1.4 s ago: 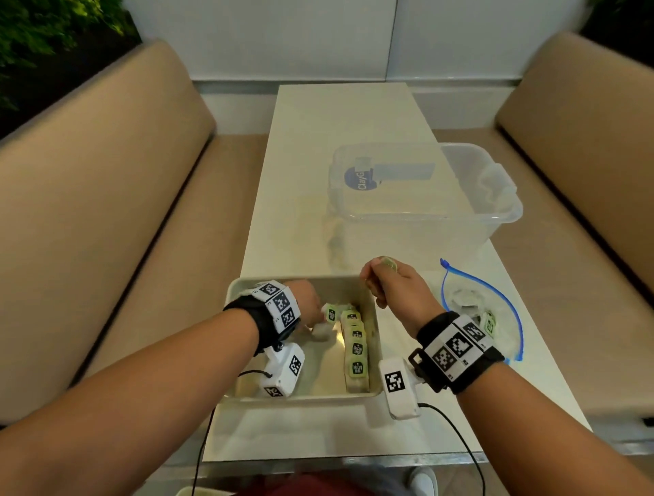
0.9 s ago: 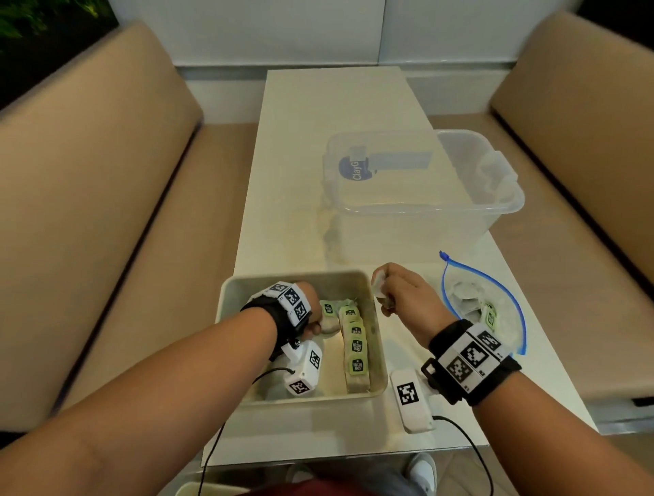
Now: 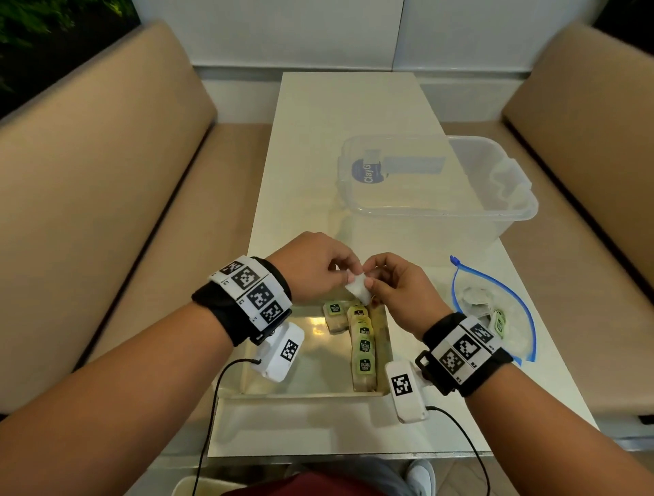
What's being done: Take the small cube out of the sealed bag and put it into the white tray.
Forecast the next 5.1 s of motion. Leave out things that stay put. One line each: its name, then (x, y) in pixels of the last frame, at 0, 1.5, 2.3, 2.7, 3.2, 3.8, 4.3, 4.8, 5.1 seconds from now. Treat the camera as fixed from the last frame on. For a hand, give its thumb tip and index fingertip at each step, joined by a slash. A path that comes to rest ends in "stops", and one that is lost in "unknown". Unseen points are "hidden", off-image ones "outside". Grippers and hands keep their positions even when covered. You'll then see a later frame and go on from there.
clear zip bag with blue seal: (494, 312) (494, 312) (498, 330) (499, 325) (487, 334) (499, 329) (496, 331) (506, 334) (490, 313)
small green-labelled cube packet: (359, 289) (339, 321) stops
left hand: (352, 279)/(361, 273) (343, 322)/(322, 328) (487, 290)/(476, 282) (461, 307)/(474, 288) (457, 317)/(454, 300) (483, 307)/(486, 290) (470, 308)/(466, 305) (486, 285)/(488, 288) (495, 290)/(496, 279)
right hand: (368, 281)/(363, 273) (373, 301)/(375, 279) (494, 299)/(482, 290) (517, 297)/(492, 284) (497, 337)/(481, 297) (494, 344)/(482, 291) (497, 339)/(493, 297) (491, 317)/(486, 282) (504, 279)/(505, 280)

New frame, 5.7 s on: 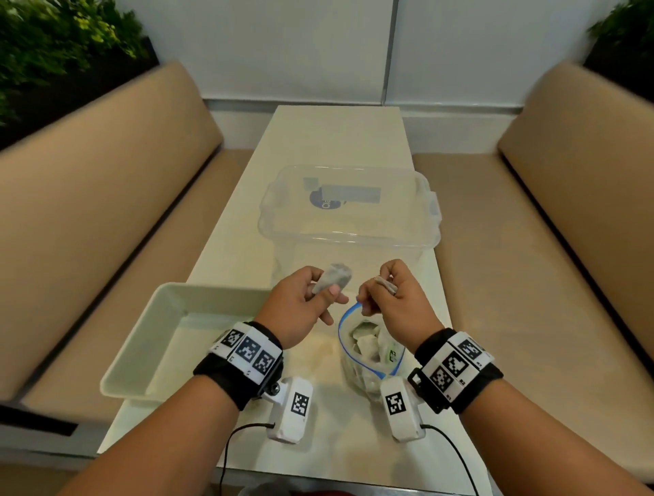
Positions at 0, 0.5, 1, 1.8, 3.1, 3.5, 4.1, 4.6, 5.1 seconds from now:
small green-labelled cube packet: (333, 277) (279, 281) (253, 279) (241, 353) (250, 346) stops
small green-labelled cube packet: (386, 285) (312, 272) (284, 269) (296, 311) (254, 298) (263, 294) (260, 279) (234, 366) (247, 360)
left hand: (338, 284)/(333, 284) (276, 267)/(277, 260) (231, 267)/(243, 264) (238, 342)/(247, 338) (251, 281)/(249, 282) (242, 278)/(262, 278) (255, 266)/(261, 267) (231, 353)/(234, 353) (254, 337)/(252, 329)
right hand: (375, 283)/(381, 284) (288, 271)/(292, 274) (266, 264)/(257, 260) (302, 303)/(281, 298) (268, 284)/(264, 283) (277, 277)/(263, 283) (257, 283)/(256, 286) (278, 325)/(289, 304) (299, 310)/(300, 296)

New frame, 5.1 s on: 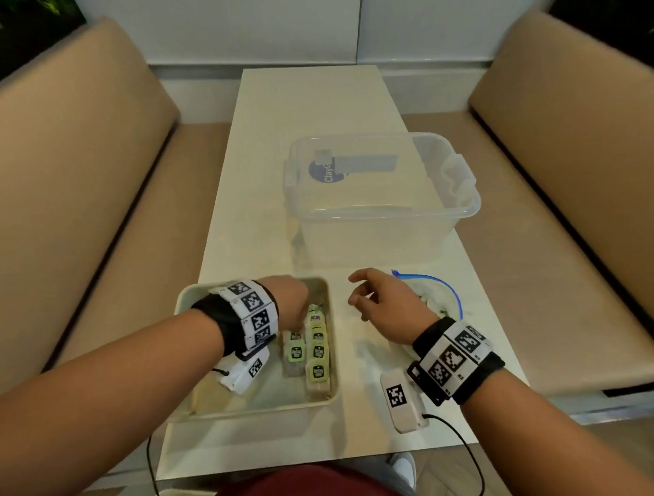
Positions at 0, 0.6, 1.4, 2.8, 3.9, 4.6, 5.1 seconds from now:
clear zip bag with blue seal: (432, 299) (444, 331) (431, 318) stops
small green-labelled cube packet: hidden hidden (463, 292) (349, 270) (295, 362) stops
small green-labelled cube packet: hidden hidden (479, 296) (398, 261) (339, 298) (309, 304) (289, 389)
left hand: (302, 328)/(296, 320) (442, 321)/(419, 325) (473, 294)/(471, 291) (336, 262)/(340, 262) (294, 353)/(290, 345) (304, 294)/(305, 293) (289, 377)/(295, 371)
right hand: (354, 294)/(349, 279) (448, 347)/(443, 304) (456, 306)/(453, 292) (381, 262)/(375, 279) (342, 299)/(341, 299) (310, 317)/(319, 307) (328, 328)/(331, 299)

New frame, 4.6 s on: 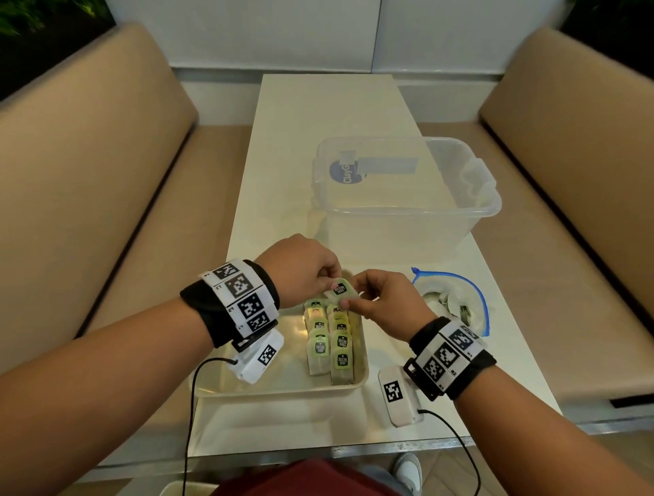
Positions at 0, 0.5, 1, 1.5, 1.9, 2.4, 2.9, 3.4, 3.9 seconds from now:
clear zip bag with blue seal: (453, 303) (453, 303) (453, 303) (453, 303) (462, 323) (466, 327) (462, 324) (469, 325) (458, 317)
small green-labelled cube packet: (340, 291) (316, 374) (320, 368) stops
small green-labelled cube packet: hidden hidden hidden hidden hidden hidden hidden (459, 309) (473, 281)
left hand: (337, 282)/(337, 281) (316, 363)/(321, 357) (323, 353)/(320, 350) (440, 279)/(435, 277) (441, 283)/(440, 277) (423, 294)/(448, 301) (428, 299)/(437, 291) (458, 296)/(449, 297) (469, 270)/(462, 275)
right hand: (341, 304)/(349, 295) (354, 317)/(356, 291) (360, 304)/(362, 283) (454, 296)/(445, 284) (470, 305)/(453, 285) (474, 311)/(451, 283) (469, 307)/(454, 283) (469, 306)/(458, 284) (474, 280)/(476, 282)

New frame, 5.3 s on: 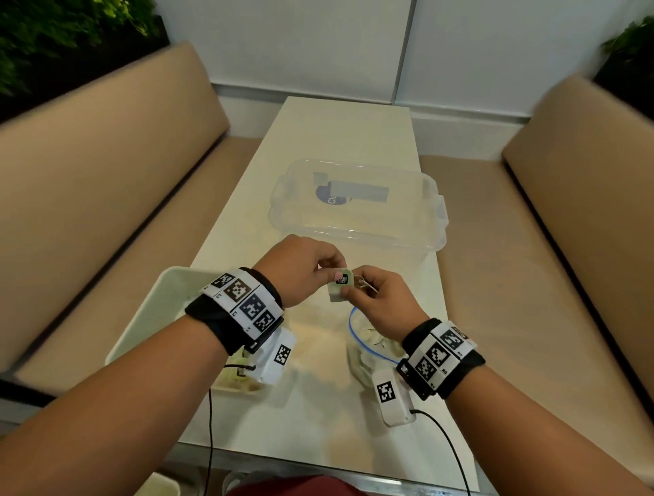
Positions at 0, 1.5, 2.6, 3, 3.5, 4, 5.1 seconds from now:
clear zip bag with blue seal: (372, 350) (372, 350) (372, 350) (372, 350) (372, 350) (372, 350) (375, 336)
small green-labelled cube packet: (340, 282) (244, 311) stops
small green-labelled cube packet: (367, 285) (279, 288) (243, 317) (232, 326) (236, 324) hidden (235, 323)
left hand: (342, 272)/(343, 272) (232, 303)/(224, 304) (218, 290)/(223, 296) (228, 309)/(221, 313) (234, 332)/(219, 318) (338, 298)/(337, 290) (395, 354)/(381, 349)
right hand: (340, 286)/(342, 287) (273, 283)/(279, 299) (273, 300)/(282, 291) (281, 317)/(291, 297) (282, 315)/(294, 295) (393, 327)/(393, 316) (406, 353)/(397, 316)

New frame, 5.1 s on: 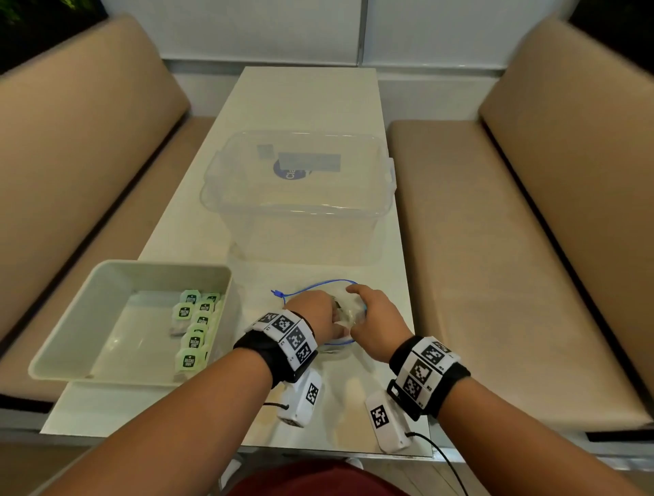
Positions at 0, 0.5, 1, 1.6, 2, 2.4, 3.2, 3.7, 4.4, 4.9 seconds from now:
clear zip bag with blue seal: (335, 312) (330, 324) (321, 319) stops
small green-labelled cube packet: hidden (332, 304) (313, 283) (274, 269) (235, 257) (193, 254) (174, 324) stops
small green-labelled cube packet: hidden hidden (329, 287) (320, 259) (259, 257) (221, 259) (203, 261) (168, 262) (154, 339) (164, 334)
left hand: (345, 329)/(333, 325) (331, 295)/(326, 299) (327, 284)/(320, 274) (274, 279)/(281, 259) (234, 253)/(236, 256) (183, 249)/(186, 249) (173, 317)/(172, 311) (175, 259)/(177, 255) (156, 333)/(162, 325) (184, 308)/(173, 299)
right hand: (357, 326)/(349, 289) (355, 326)/(346, 290) (326, 291)/(325, 272) (328, 255)/(319, 259) (234, 270)/(241, 252) (202, 269)/(206, 259) (210, 264)/(208, 268) (175, 268)/(181, 271) (222, 301)/(235, 277) (241, 286)/(247, 268)

